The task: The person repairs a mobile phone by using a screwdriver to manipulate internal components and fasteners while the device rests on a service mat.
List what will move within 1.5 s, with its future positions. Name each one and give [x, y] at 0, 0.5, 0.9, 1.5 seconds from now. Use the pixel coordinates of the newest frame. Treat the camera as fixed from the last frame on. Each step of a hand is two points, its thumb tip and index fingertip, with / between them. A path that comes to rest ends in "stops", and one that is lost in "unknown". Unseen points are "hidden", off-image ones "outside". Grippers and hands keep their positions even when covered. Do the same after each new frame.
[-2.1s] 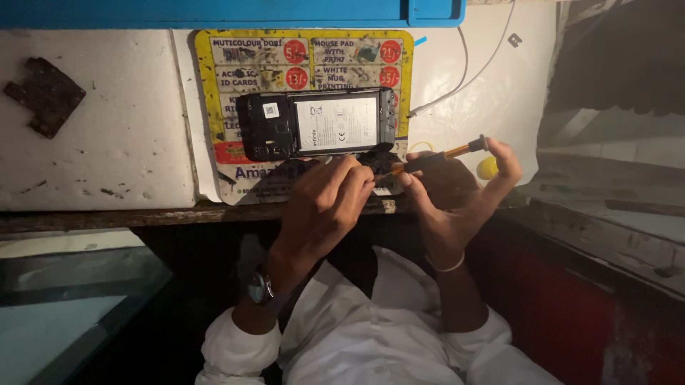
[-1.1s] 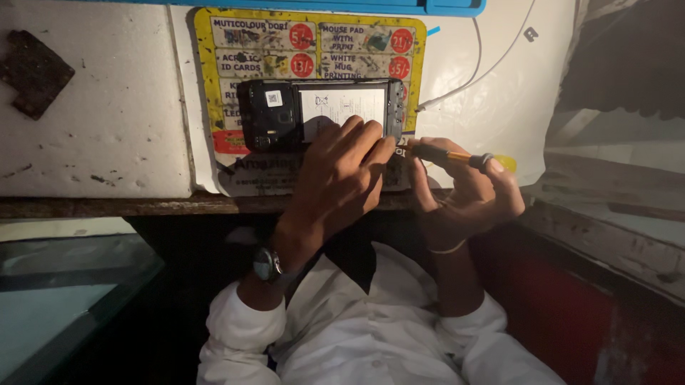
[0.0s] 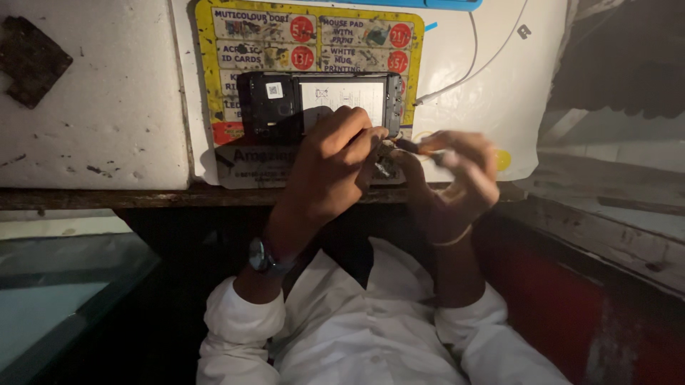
right hand: [397, 154]/[455, 158] [400, 152]/[465, 167] [412, 142]/[473, 143] [402, 141]/[466, 148]

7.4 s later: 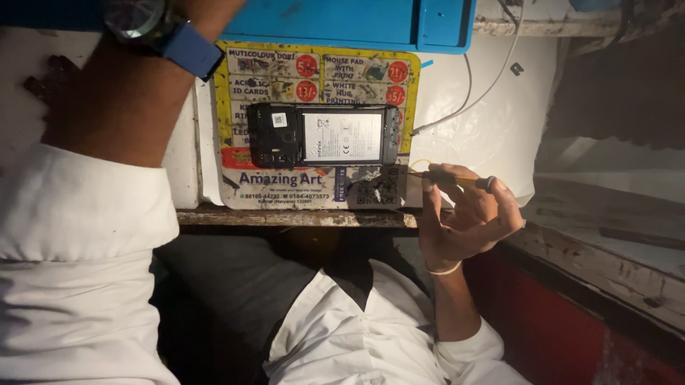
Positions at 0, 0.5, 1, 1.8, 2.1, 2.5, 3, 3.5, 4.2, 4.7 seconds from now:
orange and black precision screwdriver: [449, 179] [447, 177] [451, 172] [462, 168] [461, 167] [465, 164] [461, 164] [460, 166] [458, 152] [439, 138]
black phone with exposed battery: [324, 135] [324, 135] [324, 135] [321, 133] [317, 139] [316, 143] stops
right hand: [433, 177]/[490, 180] [430, 176]/[490, 180] [426, 209]/[505, 177] [433, 172]/[517, 166] [433, 172]/[518, 165] [434, 169]/[528, 158] [425, 169]/[519, 160] [423, 171]/[518, 163] [419, 153]/[523, 147] [407, 140]/[483, 143]

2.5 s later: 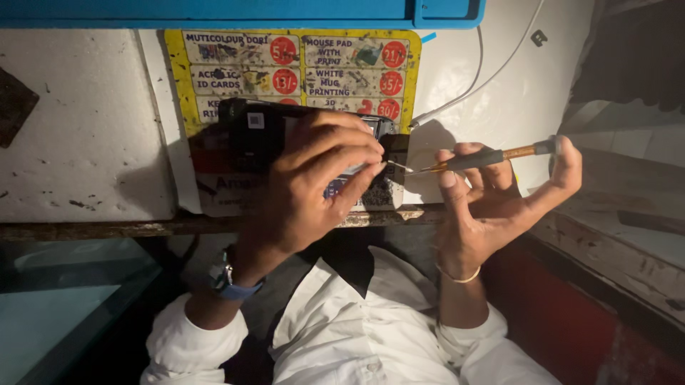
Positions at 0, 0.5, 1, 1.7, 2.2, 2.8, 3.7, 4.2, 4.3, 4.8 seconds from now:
orange and black precision screwdriver: [484, 158] [480, 160] [479, 162] [479, 151] [458, 135] [432, 131] [424, 126] [425, 134] [424, 138] [434, 123]
left hand: [381, 168]/[375, 158] [393, 181]/[385, 173] [392, 182]/[384, 175] [380, 156]/[385, 145] [370, 146]/[383, 124] [358, 160]/[371, 120] [367, 199]/[378, 149] [361, 195]/[379, 150] stops
right hand: [448, 164]/[559, 151] [437, 164]/[549, 156] [435, 167]/[548, 160] [433, 150]/[562, 150] [417, 134]/[514, 146] [396, 130]/[487, 117] [403, 125]/[465, 106] [394, 125]/[489, 95] [374, 131]/[492, 98] [393, 119]/[501, 100]

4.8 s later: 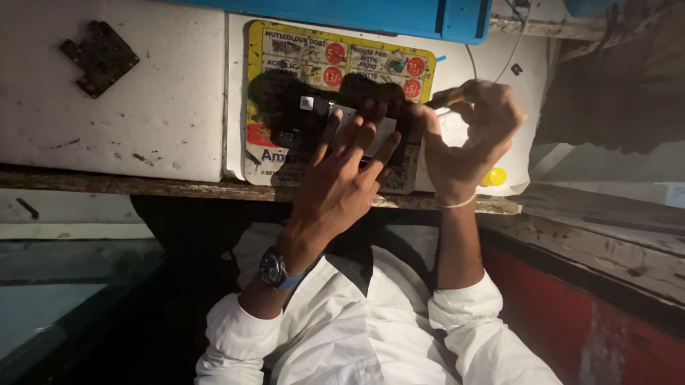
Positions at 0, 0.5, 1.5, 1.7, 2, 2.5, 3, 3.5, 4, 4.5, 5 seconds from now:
orange and black precision screwdriver: [446, 98] [441, 102] [477, 115] [473, 115] [477, 121] [479, 120] [488, 118] [519, 142] [480, 161] [465, 160] [464, 161]
left hand: [374, 175]/[396, 134] [375, 173]/[394, 133] outside outside outside outside outside [409, 134]/[394, 135] [399, 166]/[393, 156] [393, 165]/[394, 154] [387, 165]/[393, 155]
right hand: [414, 101]/[494, 76] [422, 102]/[489, 78] [449, 131]/[536, 86] [447, 131]/[526, 88] [453, 123]/[536, 88] [452, 123]/[533, 83] [466, 127]/[547, 98] [484, 143]/[592, 129] [450, 165]/[549, 156] [434, 167]/[528, 149] [435, 168]/[527, 149]

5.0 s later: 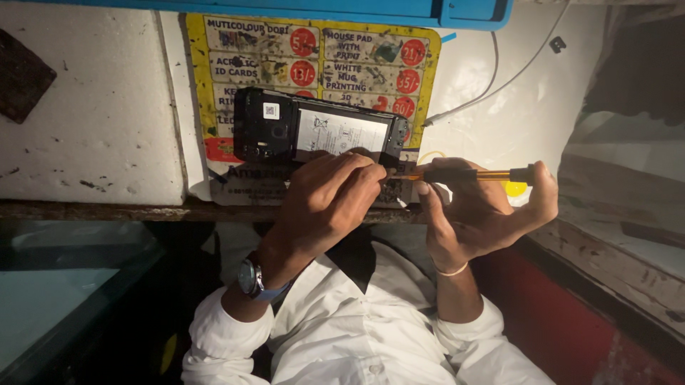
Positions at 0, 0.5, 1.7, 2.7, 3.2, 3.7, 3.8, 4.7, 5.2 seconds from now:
orange and black precision screwdriver: [462, 175] [459, 178] [463, 150] [461, 128] [452, 121] [455, 121] [465, 123] [475, 109] [478, 109]
black phone with exposed battery: [320, 130] [320, 130] [317, 142] [321, 144] [307, 154] [321, 158] [325, 160] [350, 162] [353, 157]
left hand: [373, 176]/[377, 170] [364, 176]/[373, 167] [396, 152]/[403, 137] [347, 180]/[378, 146] [356, 166]/[381, 139] [383, 176]/[376, 144] [385, 176]/[376, 145] [383, 171]/[375, 133] [383, 165]/[373, 122]
right hand: [430, 178]/[538, 169] [422, 177]/[525, 172] [427, 144]/[528, 148] [445, 133]/[515, 135] [438, 130]/[504, 109] [438, 126]/[492, 101] [440, 122]/[502, 104] [440, 112]/[516, 97] [446, 111]/[508, 86]

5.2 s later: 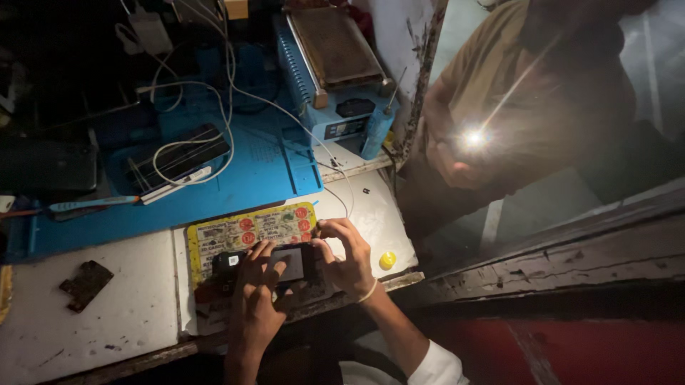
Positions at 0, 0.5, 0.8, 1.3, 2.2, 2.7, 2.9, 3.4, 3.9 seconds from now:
orange and black precision screwdriver: [319, 230] [316, 227] [321, 232] [315, 236] [326, 227] [330, 227] [329, 228] [328, 231] [359, 233]
black phone with exposed battery: [265, 267] [263, 262] [259, 267] [255, 266] [257, 248] stops
left hand: [299, 286]/[283, 261] [296, 287]/[284, 256] [298, 288]/[286, 264] [303, 287]/[287, 259] [269, 144]/[272, 147] [263, 148]/[262, 150] [264, 141]/[264, 143] [263, 143]/[266, 142] unknown
right hand: [310, 237]/[320, 216] [317, 238]/[322, 215] [310, 234]/[323, 212] [304, 232]/[316, 206] [319, 244]/[342, 205] [322, 245]/[345, 207] [321, 246]/[343, 208] [321, 249]/[343, 211] [344, 246]/[387, 219]

